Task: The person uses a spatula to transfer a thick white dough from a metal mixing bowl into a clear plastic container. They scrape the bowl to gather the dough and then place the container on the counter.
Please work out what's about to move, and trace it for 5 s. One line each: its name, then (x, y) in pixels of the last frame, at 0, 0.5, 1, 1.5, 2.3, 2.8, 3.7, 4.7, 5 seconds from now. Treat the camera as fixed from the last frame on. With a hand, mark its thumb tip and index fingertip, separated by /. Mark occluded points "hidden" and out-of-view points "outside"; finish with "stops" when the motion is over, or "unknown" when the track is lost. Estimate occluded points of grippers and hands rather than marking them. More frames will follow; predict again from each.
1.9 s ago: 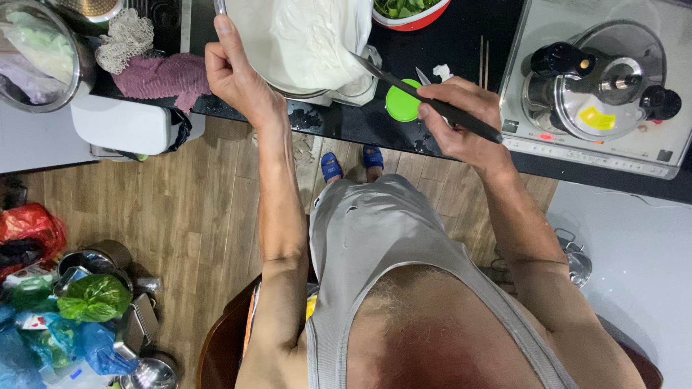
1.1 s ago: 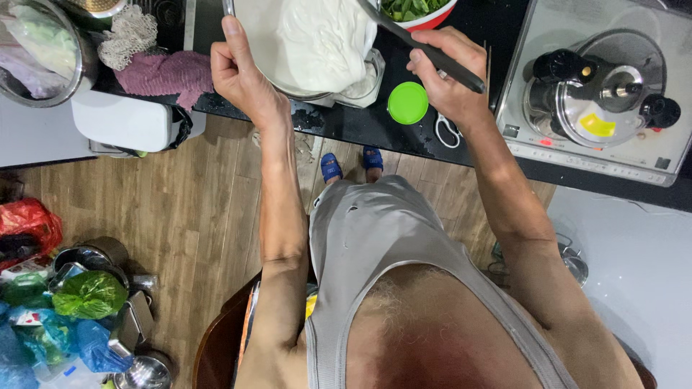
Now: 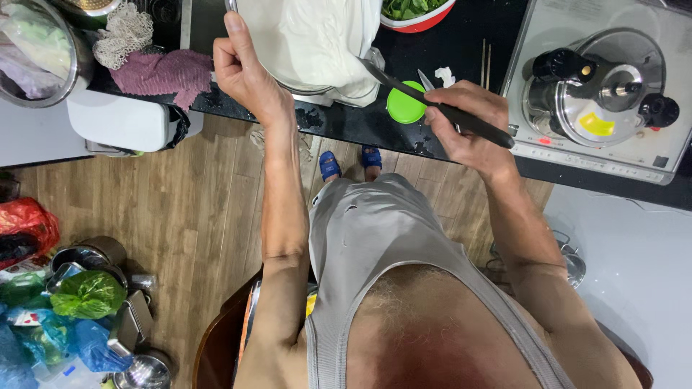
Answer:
black spatula: (432, 102) (426, 35) (421, 53) (424, 76) (436, 40) (424, 21) (422, 79) (417, 25) (420, 48)
left hand: (231, 27)/(249, 64) (236, 31)/(252, 68) (237, 27)/(254, 64) (241, 26)/(258, 62) (247, 25)/(261, 63) (245, 24)/(261, 60) stops
right hand: (428, 109)/(430, 95) (417, 35)/(417, 21) (421, 57)/(417, 46) (420, 85)/(418, 72) (429, 44)/(428, 30) (417, 26)/(414, 14) (419, 88)/(418, 73) (415, 31)/(411, 21) (415, 54)/(413, 42)

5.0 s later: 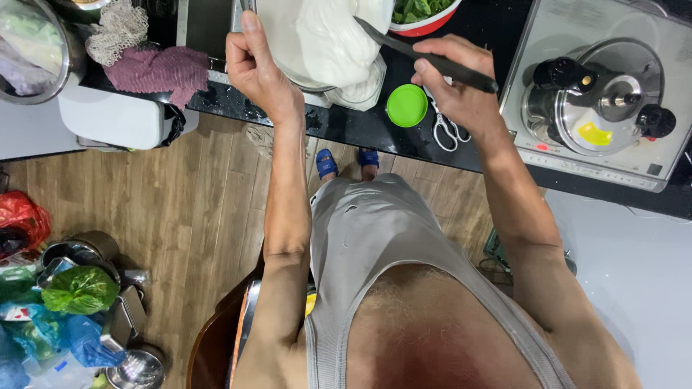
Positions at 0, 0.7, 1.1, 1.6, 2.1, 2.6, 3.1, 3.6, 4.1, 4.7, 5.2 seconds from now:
black spatula: (424, 57) (427, 96) (440, 50) (434, 53) (420, 79) (428, 99) (429, 24) (419, 48) (423, 79) (434, 103) (433, 31)
left hand: (246, 25)/(263, 61) (250, 25)/(264, 61) (251, 26)/(267, 60) (245, 26)/(263, 63) (247, 24)/(264, 58) (247, 21)/(263, 54) (254, 24)/(269, 57) (253, 22)/(267, 56) (256, 23)/(271, 56) (257, 24)/(270, 58) (260, 26)/(272, 61)
right hand: (419, 63)/(417, 51) (421, 106)/(421, 90) (436, 57)/(438, 46) (433, 57)/(434, 45) (419, 88)/(418, 74) (423, 112)/(426, 96) (420, 24)/(419, 9) (417, 52)/(413, 41) (418, 86)/(417, 73) (425, 114)/(427, 98) (427, 34)/(423, 21)

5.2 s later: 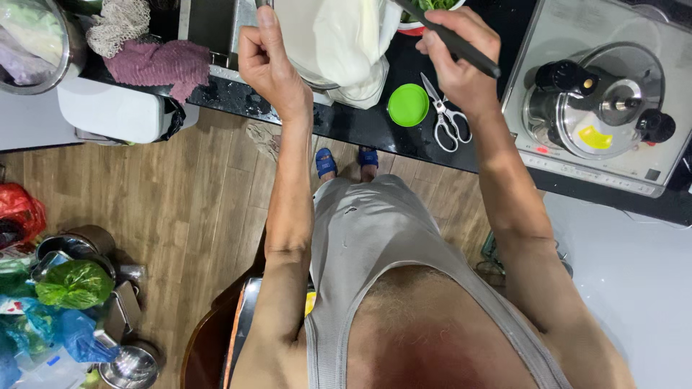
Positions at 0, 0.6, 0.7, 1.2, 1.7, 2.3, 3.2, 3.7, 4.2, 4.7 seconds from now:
black spatula: (437, 30) (422, 65) (425, 71) (435, 98) (442, 32) (433, 55) (431, 100) (444, 29) (423, 49) (429, 82)
right hand: (430, 32)/(427, 20) (420, 72)/(416, 60) (421, 77)/(417, 64) (429, 109)/(430, 94) (436, 32)/(433, 20) (434, 62)/(431, 49) (432, 115)/(433, 98) (437, 33)/(438, 19) (424, 52)/(418, 40) (424, 92)/(424, 75)

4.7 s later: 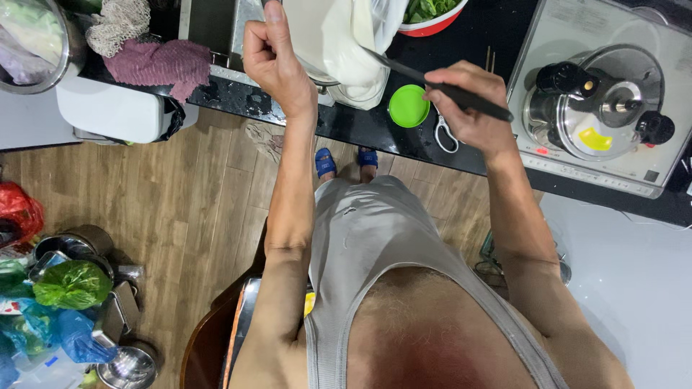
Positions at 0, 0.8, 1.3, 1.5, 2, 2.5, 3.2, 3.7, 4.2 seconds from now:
black spatula: (432, 83) (420, 76) (377, 102) (399, 98) (422, 54) (420, 75) (452, 70) (433, 68) (434, 97)
left hand: (271, 15)/(280, 52) (277, 15)/(285, 54) (277, 17)/(285, 54) (275, 15)/(283, 52) (276, 18)/(282, 55) (275, 14)/(284, 48) (282, 15)/(290, 50) (276, 15)/(285, 52) (285, 16)/(290, 52)
right hand: (428, 93)/(428, 76) (419, 84)/(419, 65) (383, 114)/(381, 101) (399, 106)/(400, 94) (417, 62)/(418, 47) (415, 86)/(415, 70) (450, 77)/(448, 63) (436, 73)/(434, 57) (437, 108)/(435, 94)

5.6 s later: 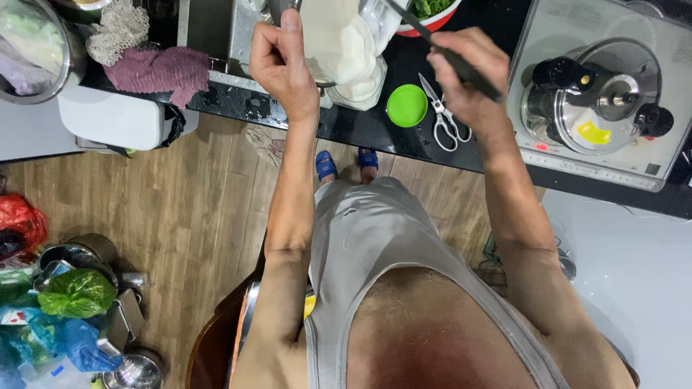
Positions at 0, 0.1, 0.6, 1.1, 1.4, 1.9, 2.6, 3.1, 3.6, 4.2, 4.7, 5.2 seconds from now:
black spatula: (438, 45) (422, 55) (430, 93) (413, 98) (389, 99) (414, 48) (431, 103) (388, 74) (436, 91) (449, 52) (454, 53) (430, 89)
right hand: (432, 57)/(436, 43) (421, 65)/(421, 47) (425, 103)/(425, 87) (410, 107)/(409, 90) (394, 111)/(390, 97) (412, 59)/(410, 41) (428, 120)/(423, 103) (392, 97)/(382, 78) (435, 111)/(428, 94) (446, 66)/(448, 48) (456, 61)/(451, 46) (437, 101)/(434, 86)

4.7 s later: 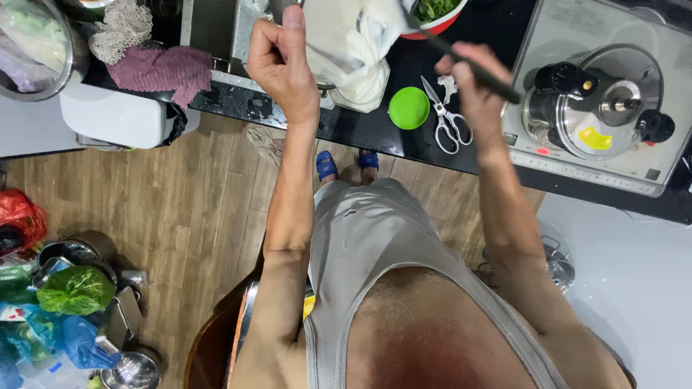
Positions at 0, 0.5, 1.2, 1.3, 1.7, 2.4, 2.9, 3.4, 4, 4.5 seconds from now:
black spatula: (456, 57) (432, 92) (412, 80) (422, 87) (443, 88) (438, 100) (422, 93) (421, 75) (443, 112) (440, 111)
left hand: (290, 16)/(292, 55) (295, 17)/(295, 53) (306, 20)/(299, 54) (306, 18)/(299, 54) (307, 18)/(299, 53) (301, 17)/(294, 54) (309, 19)/(302, 54) (306, 20)/(297, 54) (302, 16)/(295, 51) (293, 15)/(289, 52)
right hand: (458, 66)/(454, 50) (439, 104)/(436, 90) (418, 101)/(410, 84) (426, 108)/(417, 89) (453, 107)/(452, 94) (448, 111)/(441, 98) (426, 101)/(421, 88) (423, 94)/(420, 78) (444, 128)/(441, 111) (437, 120)/(436, 109)

